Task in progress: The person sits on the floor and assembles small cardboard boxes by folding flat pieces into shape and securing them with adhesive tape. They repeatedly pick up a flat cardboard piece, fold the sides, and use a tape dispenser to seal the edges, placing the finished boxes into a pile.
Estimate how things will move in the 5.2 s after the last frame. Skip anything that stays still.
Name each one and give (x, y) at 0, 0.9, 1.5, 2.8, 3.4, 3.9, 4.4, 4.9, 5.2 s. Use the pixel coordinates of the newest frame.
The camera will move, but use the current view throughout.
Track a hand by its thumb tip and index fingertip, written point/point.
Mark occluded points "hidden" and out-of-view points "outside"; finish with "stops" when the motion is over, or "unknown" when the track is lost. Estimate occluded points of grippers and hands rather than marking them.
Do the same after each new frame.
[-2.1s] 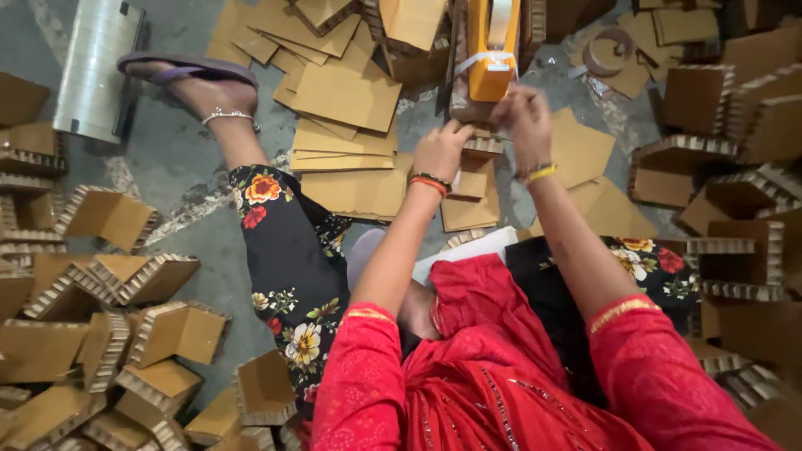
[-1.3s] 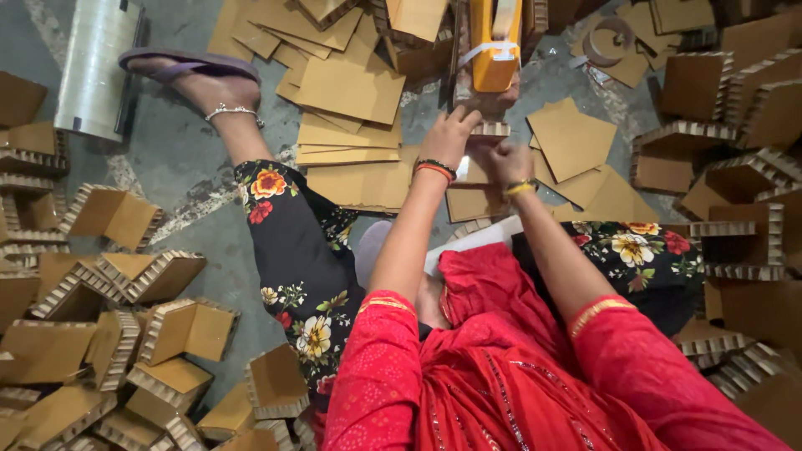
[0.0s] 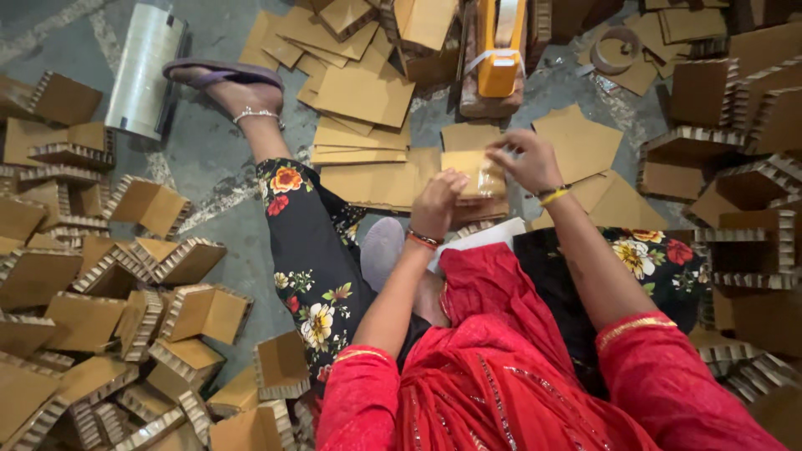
honeycomb cardboard corner piece: (475, 182) (470, 152) (484, 133) (486, 141) (487, 175) hidden hidden hidden hidden
honeycomb cardboard corner piece: (680, 160) (680, 160) (680, 160) (680, 160) (680, 160) (680, 160) (674, 164) (511, 198) (498, 185)
left hand: (453, 191)/(467, 177) (443, 153)/(456, 125) (464, 124)/(476, 103) (468, 123)/(477, 111) (470, 186)/(480, 171) (474, 192)/(472, 181) (475, 199)/(474, 195) (459, 161)/(444, 132) (461, 164)/(449, 127)
right hand: (487, 157)/(494, 142) (493, 154)/(493, 128) (502, 20)/(502, 37) (492, 88)/(492, 94) (506, 156)/(495, 152) (750, 58)/(762, 22) (694, 137)/(705, 119) (507, 175)/(502, 156) (500, 168)/(490, 162)

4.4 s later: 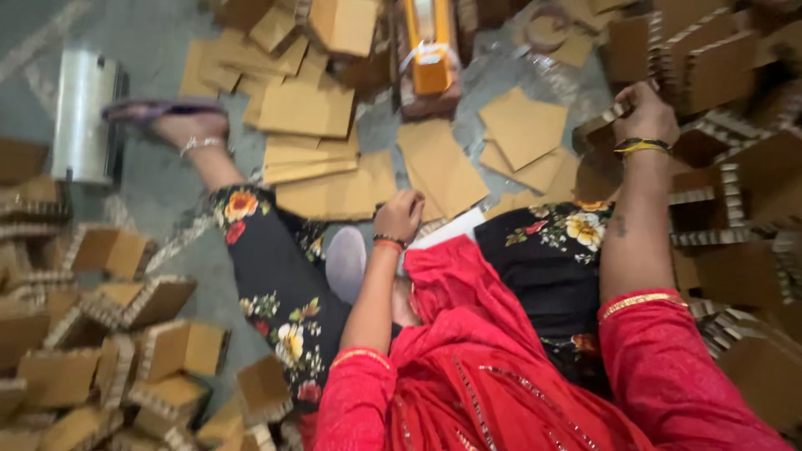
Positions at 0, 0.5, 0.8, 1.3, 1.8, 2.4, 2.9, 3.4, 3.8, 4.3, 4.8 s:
honeycomb cardboard corner piece: (603, 144) (451, 199) (439, 188) (428, 191) (442, 176) (436, 172) (427, 188) (440, 170) (437, 166) (436, 161) (432, 153)
flat cardboard sheet: (523, 128) (523, 128) (523, 128) (523, 128) (523, 128) (490, 126) (444, 167) hidden hidden hidden hidden
left hand: (422, 203)/(421, 199) (404, 166)/(385, 140) (408, 168)/(390, 134) (405, 140)/(396, 123) (422, 151)/(420, 151) (421, 151)/(426, 146) (430, 144)/(431, 132) (432, 181)/(435, 145) (422, 165)/(430, 131) (419, 144)/(423, 141) (420, 128)/(420, 126)
right hand: (619, 115)/(627, 96) (445, 177)/(437, 160) (438, 171)/(427, 166) (420, 170)/(404, 147) (455, 143)/(451, 118) (483, 132)/(515, 82) (444, 173)/(457, 136) (424, 172)/(435, 136) (422, 170)/(434, 139) (428, 168)/(430, 148) (419, 27)/(433, 36)

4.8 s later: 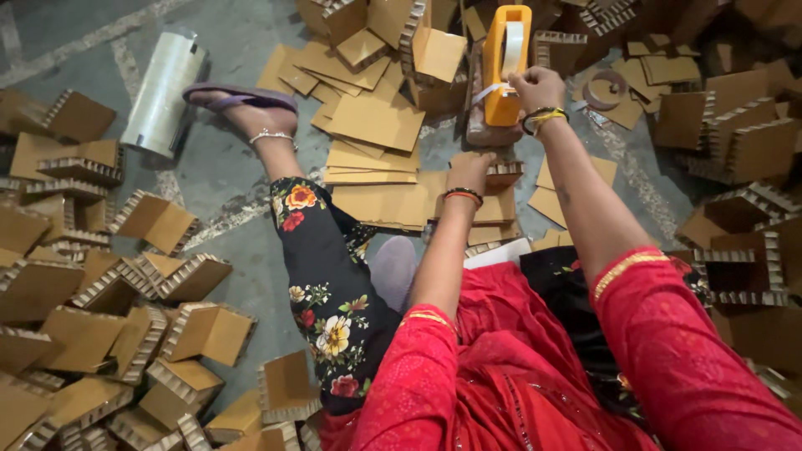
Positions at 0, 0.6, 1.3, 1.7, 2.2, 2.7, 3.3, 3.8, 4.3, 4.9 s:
honeycomb cardboard corner piece: (496, 185) (503, 184) (494, 184) (490, 201) (440, 167) (500, 181) (507, 180) (507, 184) (504, 184) (502, 209)
left hand: (490, 160)/(489, 159) (492, 152)/(490, 156) (490, 161)/(497, 158) (488, 213)/(493, 196) (433, 183)/(421, 180) (503, 178)/(495, 145) (490, 157)/(500, 151) (496, 159)/(501, 157) (490, 162)/(502, 157) (485, 212)/(496, 200)
right hand: (510, 71)/(519, 80) (502, 180)/(508, 197) (503, 144)/(502, 143) (499, 180)/(495, 165) (469, 182)/(474, 165) (516, 181)/(513, 157) (531, 69)/(542, 79) (518, 184)/(529, 200) (518, 119)/(518, 121) (516, 181)/(512, 174)

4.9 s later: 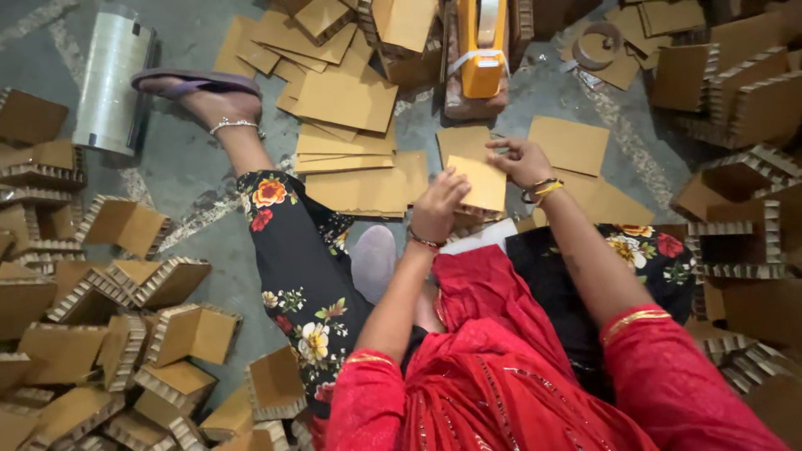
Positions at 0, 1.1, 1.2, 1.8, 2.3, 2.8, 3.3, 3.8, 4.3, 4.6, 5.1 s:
honeycomb cardboard corner piece: (476, 190) (481, 147) (481, 149) (489, 140) (487, 138) (502, 180) (524, 188) hidden hidden hidden hidden
honeycomb cardboard corner piece: (683, 78) (683, 78) (683, 78) (683, 78) (683, 78) (683, 78) (683, 78) (683, 78) (708, 14) (558, 112) (496, 174)
left hand: (457, 196)/(467, 184) (461, 148)/(468, 119) (464, 154)/(470, 134) (476, 126)/(480, 116) (476, 125)/(479, 110) (480, 192)/(489, 177) (458, 196)/(444, 183) (463, 193)/(453, 191) (465, 180)/(458, 177) (471, 179)/(455, 135) (454, 174)/(443, 124)
right hand: (491, 158)/(488, 149) (475, 25)/(477, 35) (481, 16)/(477, 27) (493, 142)/(509, 153) (487, 84)/(495, 83) (504, 171)/(504, 168) (536, 155)/(521, 157) (697, 46)/(716, 25) (727, 42)/(733, 1) (575, 108)/(589, 96) (511, 171)/(510, 147)

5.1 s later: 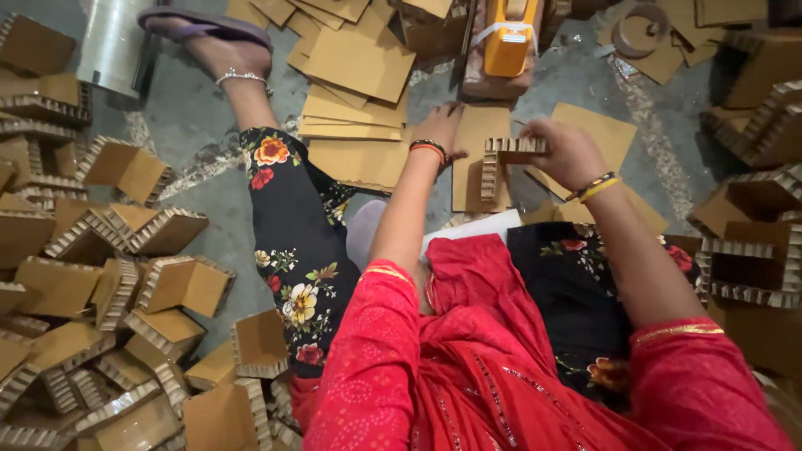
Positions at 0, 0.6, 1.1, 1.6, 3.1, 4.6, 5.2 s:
honeycomb cardboard corner piece: (508, 160) (484, 174) (479, 177) (483, 171) (485, 170) (489, 127) (495, 133)
left hand: (464, 155)/(462, 101) (461, 147)/(464, 99) (479, 116)/(468, 99) (473, 151)/(482, 129) (468, 181)/(484, 153) (481, 113)/(479, 105) (487, 105)/(490, 104)
right hand: (523, 160)/(527, 134) (500, 158)/(489, 143) (489, 157)/(482, 123) (495, 155)/(493, 115) (485, 169)/(503, 125) (529, 61)/(526, 60) (532, 5)/(536, 25)

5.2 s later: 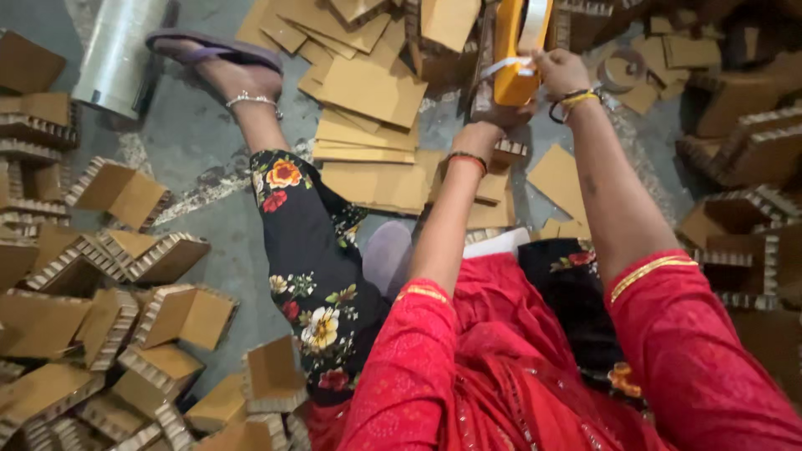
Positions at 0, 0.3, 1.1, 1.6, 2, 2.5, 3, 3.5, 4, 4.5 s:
honeycomb cardboard corner piece: (496, 167) (498, 158) (498, 164) (489, 185) (451, 161) (485, 177) (488, 173) (489, 169) (496, 160) (494, 166)
left hand: (493, 141)/(496, 141) (491, 131)/(493, 135) (496, 136)/(500, 137) (500, 202)/(495, 180) (435, 175)/(414, 170) (492, 247)/(492, 221) (473, 149)/(475, 152) (473, 141)/(475, 146) (475, 124)/(477, 127) (492, 141)/(499, 137)
right hand: (537, 52)/(539, 69) (537, 125)/(531, 128) (525, 92)/(524, 101) (507, 171)/(511, 156) (485, 196)/(490, 165) (495, 177)/(497, 155) (524, 114)/(527, 102) (515, 120)/(519, 136) (495, 159)/(521, 155) (505, 116)/(505, 119)

